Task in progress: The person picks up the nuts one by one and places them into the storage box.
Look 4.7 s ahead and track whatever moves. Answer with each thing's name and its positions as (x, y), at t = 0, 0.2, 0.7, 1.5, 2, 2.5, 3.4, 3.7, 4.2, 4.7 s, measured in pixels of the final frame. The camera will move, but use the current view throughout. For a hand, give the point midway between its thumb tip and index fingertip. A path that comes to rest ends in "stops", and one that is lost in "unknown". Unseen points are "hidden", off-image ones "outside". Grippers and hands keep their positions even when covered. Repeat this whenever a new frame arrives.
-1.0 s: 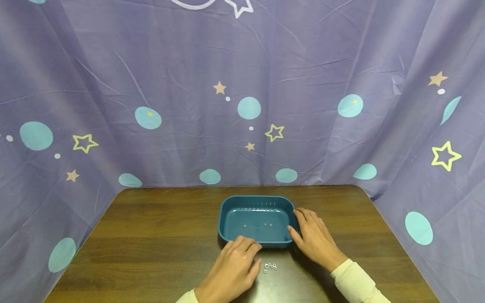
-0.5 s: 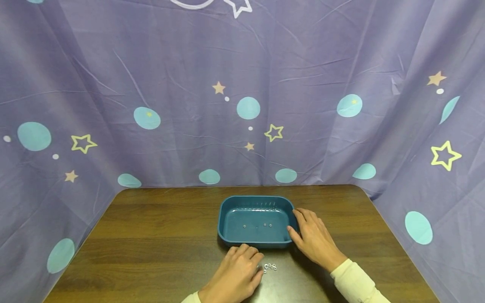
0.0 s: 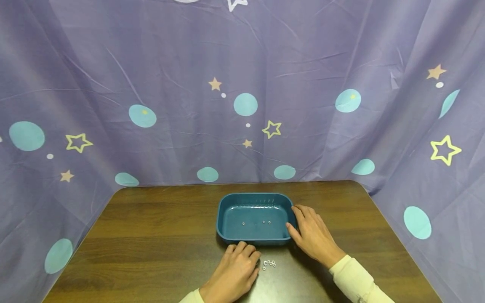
left hand: (253, 264) (252, 264) (249, 263) (246, 265) (246, 267) (251, 270) (252, 256) (250, 250) (248, 243) (244, 235)

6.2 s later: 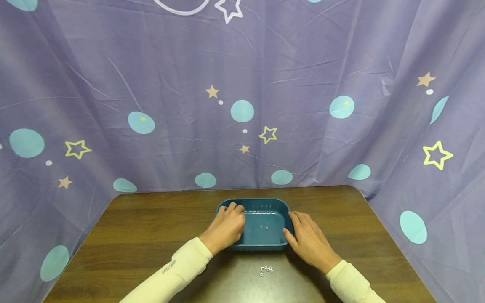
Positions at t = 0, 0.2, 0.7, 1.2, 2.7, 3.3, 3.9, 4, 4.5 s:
left hand: (236, 223) (237, 224) (242, 224) (243, 225) (243, 219) (234, 215) (223, 218) (221, 219) (217, 222)

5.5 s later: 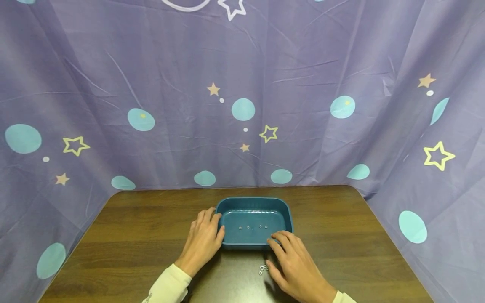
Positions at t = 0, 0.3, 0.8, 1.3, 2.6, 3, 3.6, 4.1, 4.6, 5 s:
right hand: (262, 251) (260, 257) (256, 268) (257, 272) (257, 274) (256, 269) (260, 248) (265, 228) (263, 222) (262, 221)

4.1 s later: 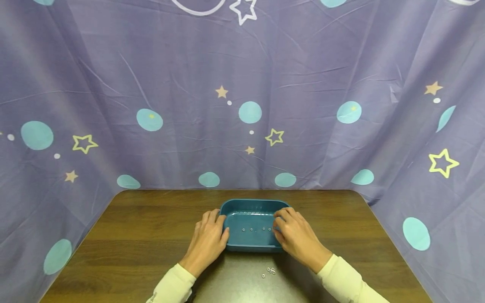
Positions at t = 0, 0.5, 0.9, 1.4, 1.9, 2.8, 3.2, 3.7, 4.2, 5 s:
right hand: (269, 230) (267, 224) (266, 223) (265, 222) (266, 224) (271, 220) (282, 220) (285, 223) stops

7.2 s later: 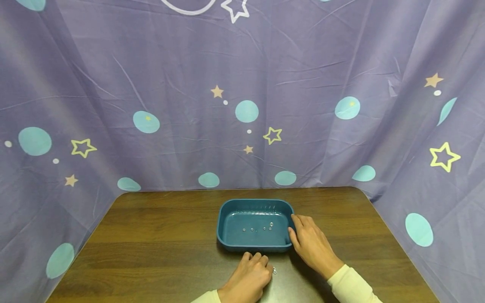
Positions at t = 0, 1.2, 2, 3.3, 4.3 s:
left hand: (258, 275) (265, 277) (253, 245) (244, 221) (247, 223)

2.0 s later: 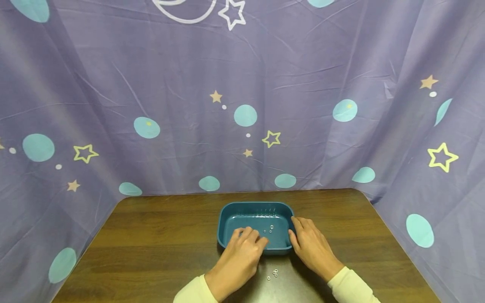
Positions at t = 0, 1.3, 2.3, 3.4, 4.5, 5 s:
left hand: (253, 248) (244, 223) (247, 226) (239, 217) (220, 228) (219, 228)

